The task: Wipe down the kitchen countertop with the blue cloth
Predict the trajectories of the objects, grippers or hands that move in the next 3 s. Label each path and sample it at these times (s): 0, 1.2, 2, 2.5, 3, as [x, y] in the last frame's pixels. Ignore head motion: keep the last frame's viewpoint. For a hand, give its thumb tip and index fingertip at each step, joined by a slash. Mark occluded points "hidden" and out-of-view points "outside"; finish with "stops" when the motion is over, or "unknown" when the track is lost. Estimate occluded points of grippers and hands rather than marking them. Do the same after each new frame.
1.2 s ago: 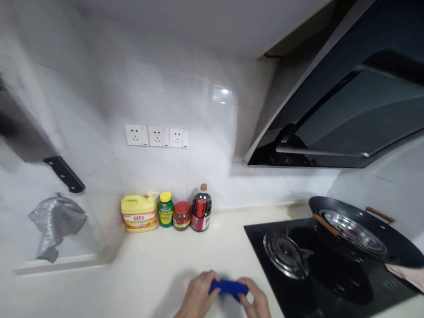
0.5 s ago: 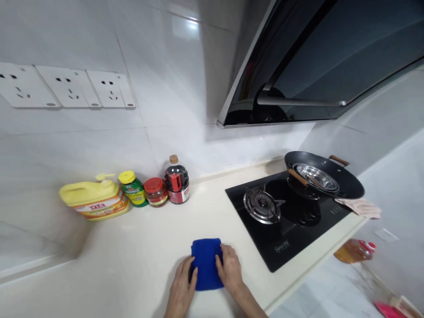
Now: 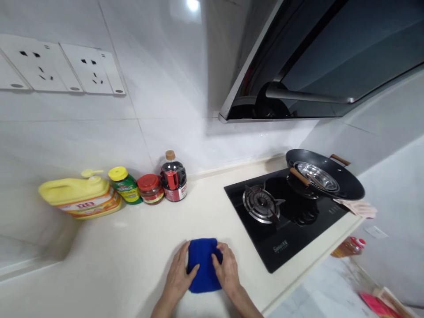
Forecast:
blue cloth: [203, 264] [207, 301] [208, 278] [205, 279] [209, 278]
left hand: [194, 261]/[188, 243] outside [195, 276]/[194, 262] [207, 307]/[207, 279] [133, 292]/[132, 274]
right hand: [216, 254]/[215, 246] outside [225, 266]/[221, 258] [207, 281]/[200, 262] [211, 269]/[211, 248]

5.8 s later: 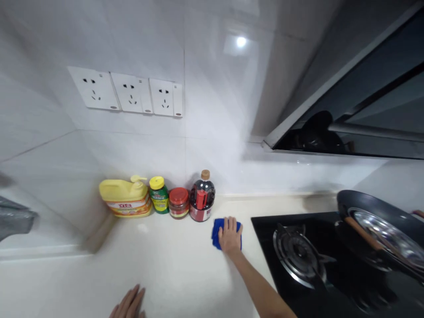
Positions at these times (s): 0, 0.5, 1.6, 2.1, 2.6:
blue cloth: [227, 233] outside [238, 230] [237, 207] [250, 261]
right hand: [221, 228]/[225, 218] [234, 316]/[234, 286] outside unknown

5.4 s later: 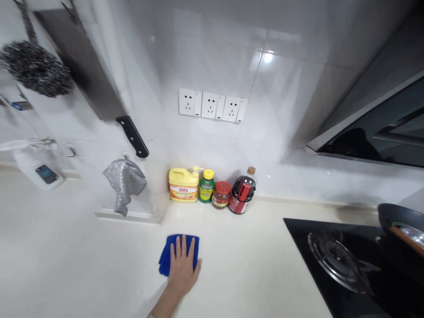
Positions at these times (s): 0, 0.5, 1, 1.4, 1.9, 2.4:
blue cloth: [179, 254] [197, 216] [213, 223] [264, 272] outside [173, 274]
left hand: [198, 258]/[193, 239] [210, 218]/[207, 206] [227, 227]/[223, 213] [281, 299]/[284, 273] outside [179, 296]/[192, 275]

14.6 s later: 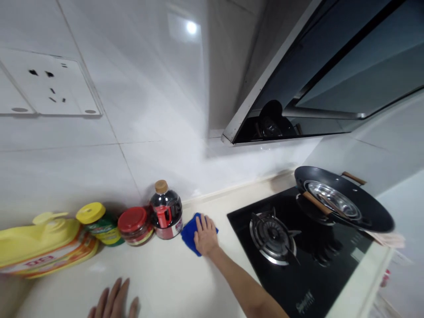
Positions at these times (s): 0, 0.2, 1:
blue cloth: [197, 233] [195, 267] outside
right hand: [194, 233]/[198, 218] [190, 267]/[194, 244] outside/[251, 302]

